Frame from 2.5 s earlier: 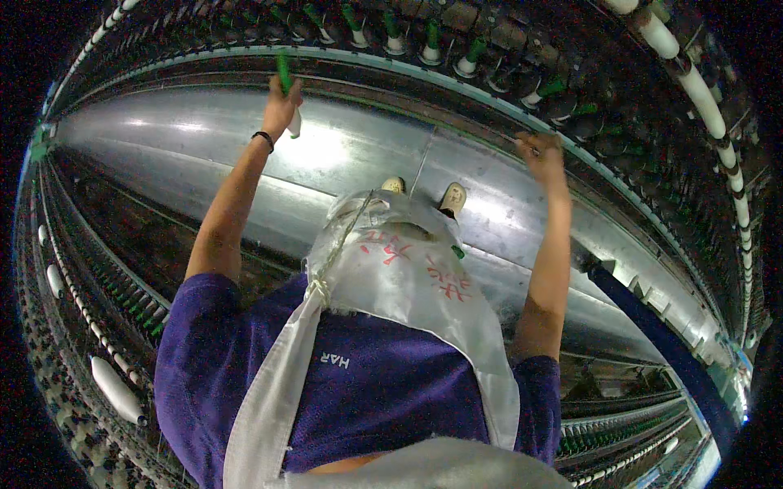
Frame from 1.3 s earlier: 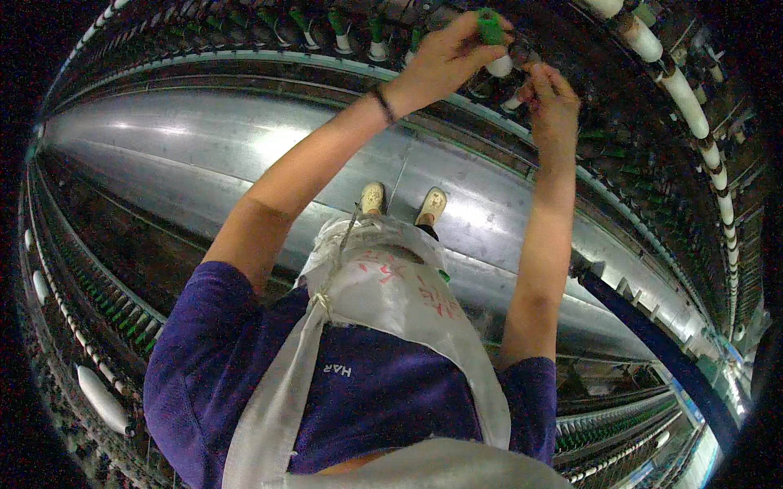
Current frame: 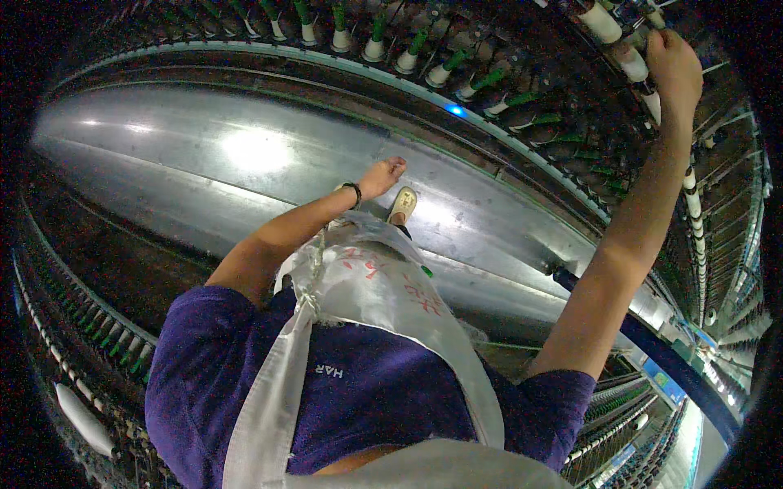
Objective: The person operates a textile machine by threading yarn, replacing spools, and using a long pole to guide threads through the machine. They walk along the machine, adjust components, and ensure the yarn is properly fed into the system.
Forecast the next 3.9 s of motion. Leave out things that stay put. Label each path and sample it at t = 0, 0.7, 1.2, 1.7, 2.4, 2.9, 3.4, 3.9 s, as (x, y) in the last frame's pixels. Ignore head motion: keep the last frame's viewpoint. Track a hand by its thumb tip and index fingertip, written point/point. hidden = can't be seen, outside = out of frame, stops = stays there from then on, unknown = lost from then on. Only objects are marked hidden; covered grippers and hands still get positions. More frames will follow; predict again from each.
left hand: (406, 168)/(403, 165) (367, 188)/(368, 183) (367, 185)/(370, 183) (415, 203)/(413, 198) (585, 300)/(583, 298) (601, 329)/(599, 325) (624, 333)/(623, 330) (629, 304)/(629, 302)
right hand: (647, 26)/(655, 30) (612, 73)/(620, 68) (451, 289)/(460, 280) (511, 323)/(518, 316) (510, 356)/(506, 355) (581, 360)/(580, 358) (589, 358)/(586, 358) (621, 358)/(619, 357)

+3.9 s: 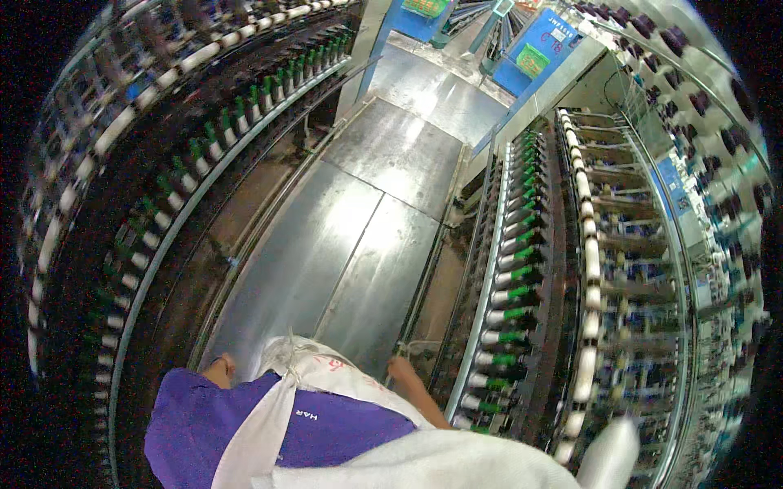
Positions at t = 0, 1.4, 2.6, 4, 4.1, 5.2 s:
loose white roving strand: hidden hidden (556, 45) (571, 42) (570, 40) (579, 68)
left hand: (241, 360)/(238, 360) (429, 85)/(426, 86) (503, 85)/(500, 86) (584, 45)/(584, 46) (586, 44)/(585, 43) (596, 43)/(596, 40)
right hand: (394, 361)/(392, 361) (469, 140)/(469, 144) (534, 123)/(533, 124) (594, 52)/(596, 53) (594, 50)/(597, 52) (592, 46)/(593, 46)

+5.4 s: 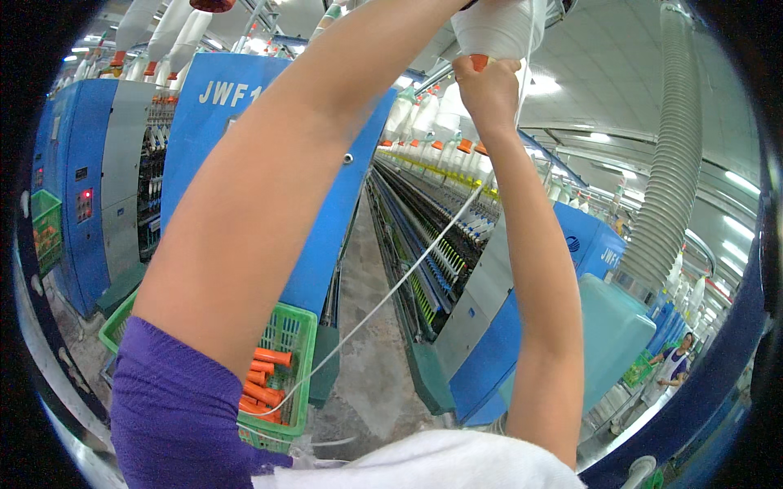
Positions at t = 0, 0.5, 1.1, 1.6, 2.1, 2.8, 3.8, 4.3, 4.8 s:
loose white roving strand: (410, 271) (409, 304) outside hidden hidden hidden hidden hidden hidden
white roving bobbin with orange tube: (498, 27) (474, 34) hidden hidden hidden hidden hidden hidden hidden
left hand: outside (548, 60)/(546, 51) outside unknown
right hand: (461, 59)/(506, 68) (437, 72)/(479, 56) outside unknown

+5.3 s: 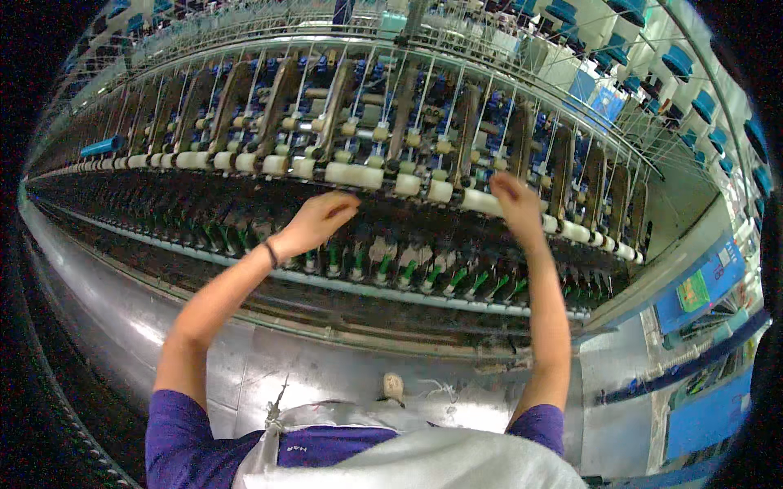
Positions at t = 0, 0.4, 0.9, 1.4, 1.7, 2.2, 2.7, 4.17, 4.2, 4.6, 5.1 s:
blue tube with leftover white roving: hidden (551, 4) outside (552, 65) (472, 276) (234, 436) (206, 446) (131, 440) (129, 441) (128, 427) (125, 412)
left hand: (351, 214)/(353, 207) (522, 11)/(517, 6) (483, 32)/(476, 24) (505, 86)/(507, 97) (501, 264)/(489, 232) (263, 392)/(214, 374) (178, 410)/(136, 405) (85, 435)/(86, 444) (84, 435)/(85, 443) (80, 431)/(80, 437) (80, 428)/(76, 429)
right hand: (494, 187)/(495, 177) (516, 19)/(523, 12) outside (546, 88)/(535, 89) (424, 354)/(416, 332) (316, 433)/(291, 415) (269, 429)/(247, 425) (175, 428)/(167, 422) (171, 429)/(169, 431) (163, 419)/(168, 428) (165, 404)/(157, 396)

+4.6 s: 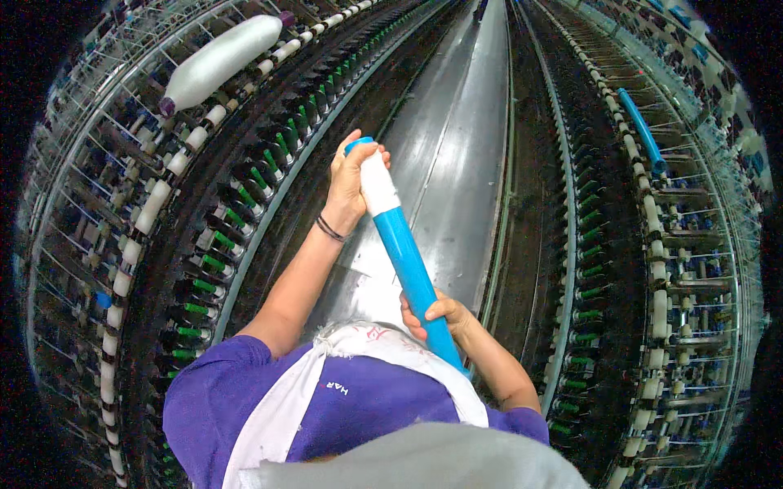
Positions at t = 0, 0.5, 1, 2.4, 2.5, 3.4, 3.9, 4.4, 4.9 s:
blue tube with leftover white roving: (403, 251) (419, 239) (449, 257) (298, 242) (307, 256) (417, 216) (408, 190) (421, 178) (439, 162)
left hand: (372, 145)/(358, 130) (374, 141)/(369, 128) (278, 111)/(286, 116) (243, 224)/(207, 247) (249, 221)/(224, 234) (373, 153)/(348, 140) (387, 108)/(366, 93) (396, 112)/(377, 94) (410, 92)/(388, 77)
right hand: (423, 313)/(406, 302) (431, 291)/(436, 271) (477, 289)/(483, 262) (348, 262)/(337, 242) (370, 266)/(353, 270) (439, 275)/(442, 254) (432, 239)/(426, 230) (436, 225)/(428, 221) (466, 196)/(453, 195)

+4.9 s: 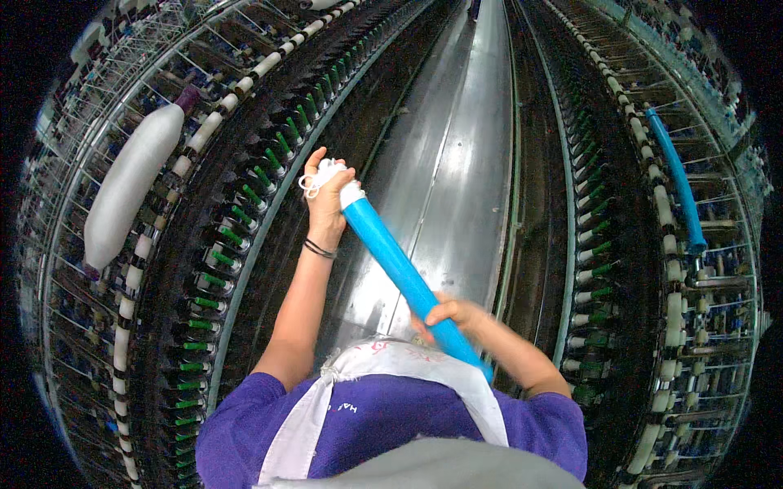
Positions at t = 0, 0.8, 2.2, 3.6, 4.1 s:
blue tube with leftover white roving: (398, 269) (411, 251) (473, 254) hidden hidden
left hand: (355, 169)/(326, 148) (362, 175)/(338, 162) (406, 179)/(401, 176) (348, 350)/(346, 346) (339, 326)/(336, 328)
right hand: (433, 310)/(420, 303) (441, 311)/(436, 294) (503, 293)/(505, 273) (430, 183)/(413, 168) (194, 117)/(164, 111)

